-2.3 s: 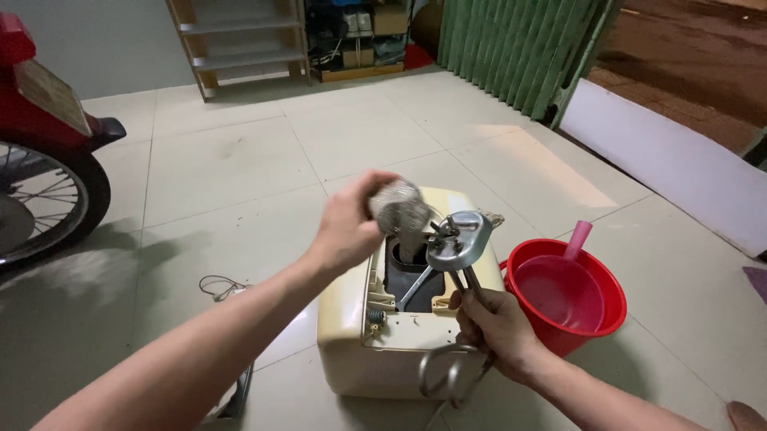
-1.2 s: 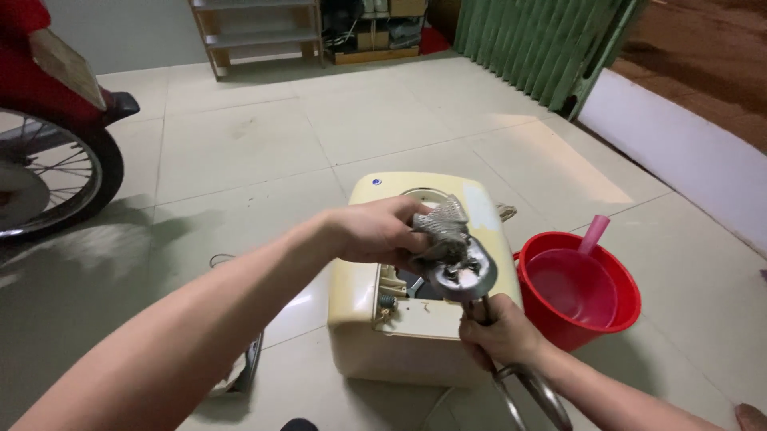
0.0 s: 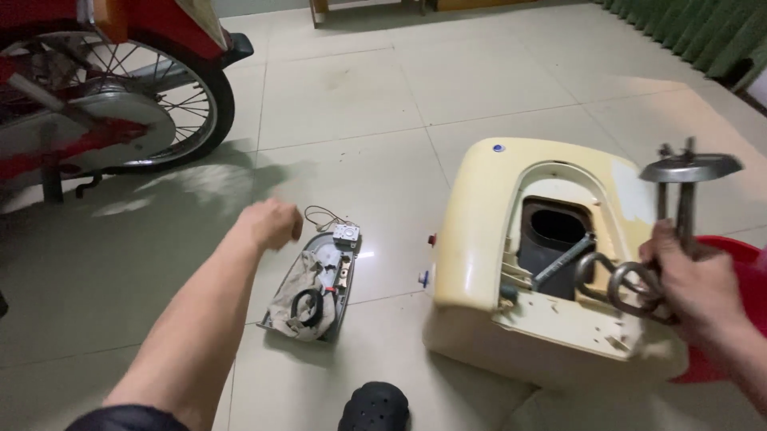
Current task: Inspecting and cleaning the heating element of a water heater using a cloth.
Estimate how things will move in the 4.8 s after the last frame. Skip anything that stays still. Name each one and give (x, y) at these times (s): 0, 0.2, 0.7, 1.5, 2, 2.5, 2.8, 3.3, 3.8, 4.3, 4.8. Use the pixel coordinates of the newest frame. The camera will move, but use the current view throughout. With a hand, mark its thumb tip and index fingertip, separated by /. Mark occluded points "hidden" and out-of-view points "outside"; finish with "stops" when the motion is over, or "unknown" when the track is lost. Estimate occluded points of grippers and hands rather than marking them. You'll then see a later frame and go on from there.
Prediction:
metal heating element: (674, 237) (691, 222) (711, 219) (705, 225) (700, 223) (697, 225) (679, 226) (668, 224) (671, 216) (644, 178) (643, 217)
grey mesh scouring cloth: hidden hidden hidden hidden hidden hidden hidden hidden (354, 194) (463, 201) (621, 210)
beige rag: (291, 299) (291, 299) (307, 288) (312, 272) (312, 281) (316, 301) (317, 303) (319, 297) (357, 300) stops
black rubber gasket ring: (307, 308) (307, 308) (308, 278) (305, 279) (304, 279) (318, 293) (316, 297) (321, 299) (321, 297) hidden hidden
left hand: (283, 225)/(297, 239) (300, 276)/(285, 284) (298, 308)/(294, 301) (304, 255)/(293, 263) (309, 306)/(311, 293) (320, 323)/(322, 315) (321, 303)/(308, 299) (319, 315)/(308, 308) (375, 148)/(365, 169) (713, 251)/(738, 257) (597, 211)/(650, 192)
right hand: (657, 221)/(645, 259) (681, 207)/(653, 248) (717, 205)/(675, 246) (697, 204)/(660, 248) (692, 207)/(657, 248) (680, 208)/(652, 249) (668, 226)/(646, 234) (673, 233)/(651, 218) (667, 200)/(637, 245) (633, 210)/(626, 239) (625, 204)/(615, 245)

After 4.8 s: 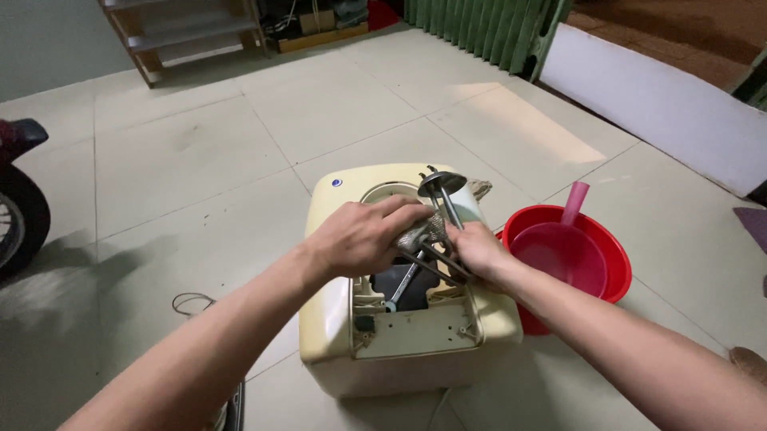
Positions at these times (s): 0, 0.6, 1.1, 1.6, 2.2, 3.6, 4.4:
metal heating element: (448, 227) (437, 246) (458, 221) (452, 240) (458, 220) (454, 241) (453, 243)
grey mesh scouring cloth: (416, 235) (370, 234) (449, 273) (410, 243) (461, 253) (409, 260) (403, 290)
left hand: (400, 240)/(430, 214) (362, 248)/(365, 226) (462, 292)/(459, 231) (411, 268)/(406, 220) (449, 272)/(454, 252) (389, 268)/(391, 262) (411, 290)/(414, 281)
right hand: (432, 222)/(439, 257) (437, 244)/(440, 242) (462, 244)/(449, 245) (455, 229)/(447, 236) (459, 238)/(451, 239) (448, 230)/(450, 240) (445, 233)/(446, 238)

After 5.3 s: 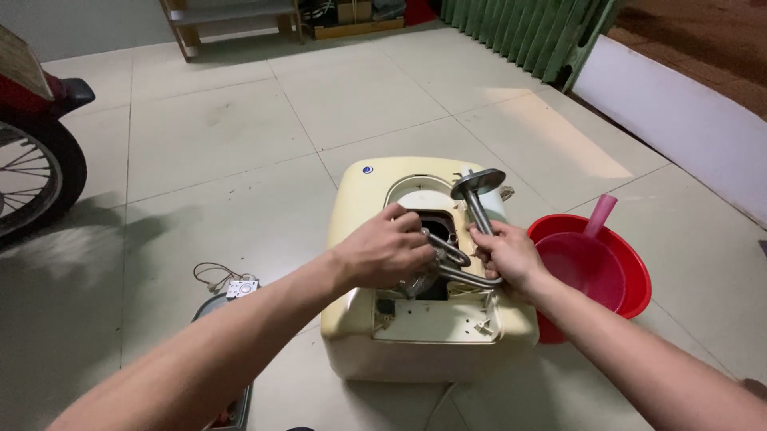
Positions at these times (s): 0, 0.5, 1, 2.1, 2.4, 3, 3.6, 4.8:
metal heating element: (477, 237) (483, 229) (483, 222) (453, 253) (447, 270) (397, 227) (434, 232) (429, 192)
grey mesh scouring cloth: (419, 280) (467, 298) hidden (397, 219) (407, 219) (465, 245) (414, 235) (466, 206)
left hand: (429, 258)/(422, 254) (472, 271)/(465, 271) (488, 271)/(481, 274) (404, 195)/(401, 205) (412, 206)/(405, 210) (452, 250)/(450, 236) (392, 235)/(387, 232) (449, 217)/(448, 211)
right hand: (473, 226)/(473, 234) (471, 227)/(473, 239) (472, 228)/(471, 238) (549, 186)/(505, 206) (509, 238)/(475, 228) (475, 242)/(466, 239) (468, 236)/(469, 232) (483, 217)/(481, 199)

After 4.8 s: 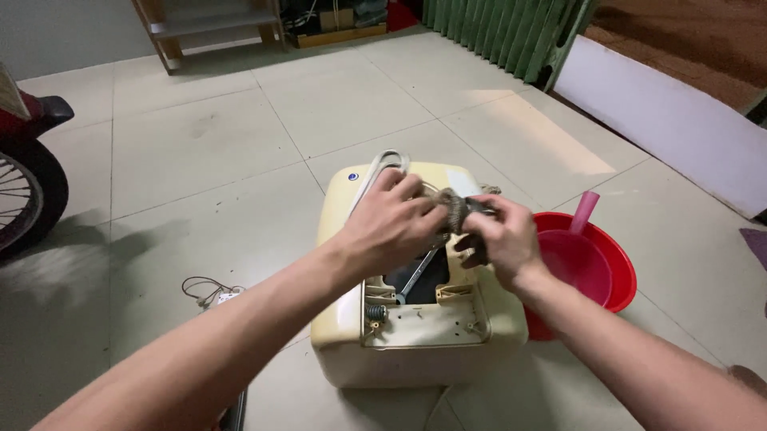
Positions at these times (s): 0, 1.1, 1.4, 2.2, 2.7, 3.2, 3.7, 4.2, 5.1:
metal heating element: (413, 198) (435, 215) (399, 201) (438, 213) (433, 222) (434, 222) (410, 210) (437, 213) (417, 209)
grey mesh scouring cloth: (449, 211) (414, 239) (447, 233) (426, 237) (391, 160) (425, 237) (439, 227) (425, 225) (446, 225)
left hand: (433, 222)/(432, 216) (394, 228)/(411, 222) (435, 226)/(444, 224) (408, 227)/(415, 225) (370, 183)/(384, 156) (423, 240)/(427, 228) (434, 237)/(433, 226) (414, 235)/(422, 217) (438, 238)/(438, 224)
right hand: (467, 220)/(464, 202) (483, 219)/(486, 200) (461, 222)/(457, 203) (485, 217)/(485, 198) (487, 211)/(488, 193) (473, 209)/(470, 187) (450, 222)/(450, 200) (473, 204)/(477, 186) (458, 217)/(460, 198)

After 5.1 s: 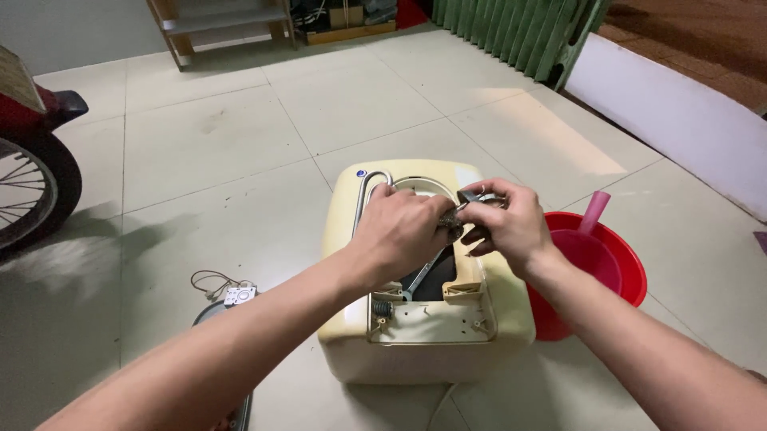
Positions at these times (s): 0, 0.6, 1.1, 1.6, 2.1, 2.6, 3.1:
metal heating element: (419, 206) (443, 213) (442, 207) (460, 234) (453, 200) (476, 210) (476, 227)
grey mesh scouring cloth: (448, 221) (435, 225) (449, 219) (438, 255) (437, 230) (462, 254) (415, 254)
left hand: (440, 235)/(440, 221) (424, 228)/(421, 220) (439, 224)/(432, 217) (422, 254)/(422, 247) (439, 243)/(418, 223) (444, 240)/(448, 235) (413, 235)/(407, 240)
right hand: (460, 214)/(462, 195) (472, 204)/(477, 192) (463, 204)/(463, 187) (504, 186)/(508, 178) (453, 188)/(459, 211) (436, 225)/(454, 206) (481, 244)/(464, 209)

